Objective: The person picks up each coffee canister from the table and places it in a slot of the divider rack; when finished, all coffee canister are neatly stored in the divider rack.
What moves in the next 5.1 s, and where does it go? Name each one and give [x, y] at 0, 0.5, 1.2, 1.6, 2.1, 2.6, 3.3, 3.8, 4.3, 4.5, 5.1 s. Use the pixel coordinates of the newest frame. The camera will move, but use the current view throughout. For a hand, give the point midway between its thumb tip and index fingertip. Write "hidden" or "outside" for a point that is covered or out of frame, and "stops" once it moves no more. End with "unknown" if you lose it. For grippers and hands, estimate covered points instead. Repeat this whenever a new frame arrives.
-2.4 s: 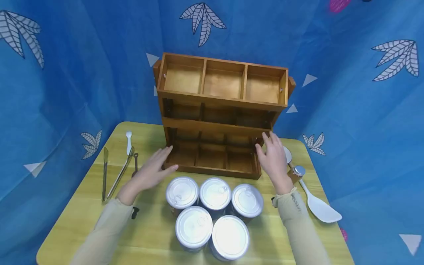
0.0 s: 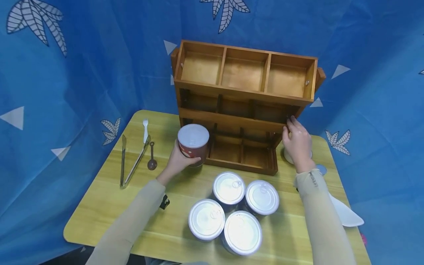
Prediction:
red-brown coffee canister: [193, 144] [197, 136] [200, 137] [202, 137] [198, 139] stops
dark brown coffee canister: [229, 192] [229, 192] [229, 192] [229, 192] [229, 192] [229, 192] [228, 193] [225, 185] [231, 147] [232, 144] [233, 142]
left hand: [193, 146] [196, 138] [199, 140] [200, 141] [197, 144] [202, 168] [227, 191] [224, 182] [229, 148] [230, 143] [231, 142]

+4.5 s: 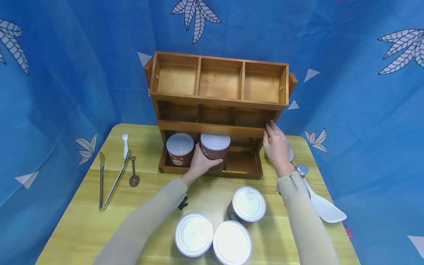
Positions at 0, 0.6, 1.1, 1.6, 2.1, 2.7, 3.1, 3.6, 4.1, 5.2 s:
dark brown coffee canister: [247, 207] [247, 207] [247, 207] [247, 207] [247, 207] [248, 207] [246, 201] [243, 162] [249, 156] [248, 153]
left hand: [213, 150] [214, 149] [213, 152] [212, 156] [225, 190] [246, 207] [245, 200] [242, 162] [249, 155] [245, 155]

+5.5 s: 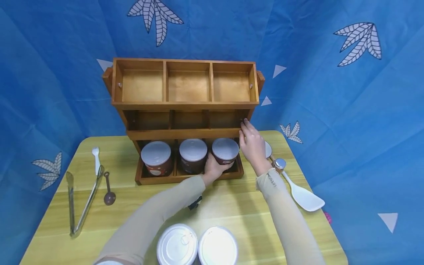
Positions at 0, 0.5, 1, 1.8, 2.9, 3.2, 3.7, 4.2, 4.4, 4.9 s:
blue coffee canister: [178, 247] [178, 247] [178, 247] [175, 246] [134, 136] [124, 87] [125, 59] [134, 64] [136, 65] [136, 67]
left hand: [223, 156] [197, 178] [154, 224] [175, 244] [138, 136] [130, 88] [131, 64] [138, 69] [139, 70] [139, 72]

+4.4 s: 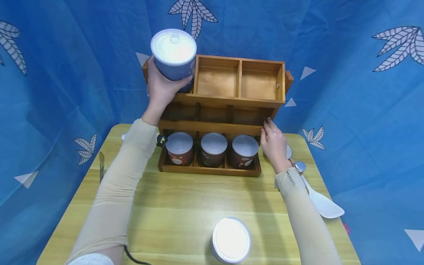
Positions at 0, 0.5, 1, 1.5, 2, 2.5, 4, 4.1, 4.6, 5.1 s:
blue coffee canister: [231, 241] [231, 241] [231, 241] [231, 241] [231, 241] [230, 241] [212, 144] [212, 125] [221, 68] [223, 59]
left hand: [177, 64] [176, 66] [174, 70] [174, 121] [213, 237] [226, 241] [212, 145] [212, 127] [220, 73] [223, 66]

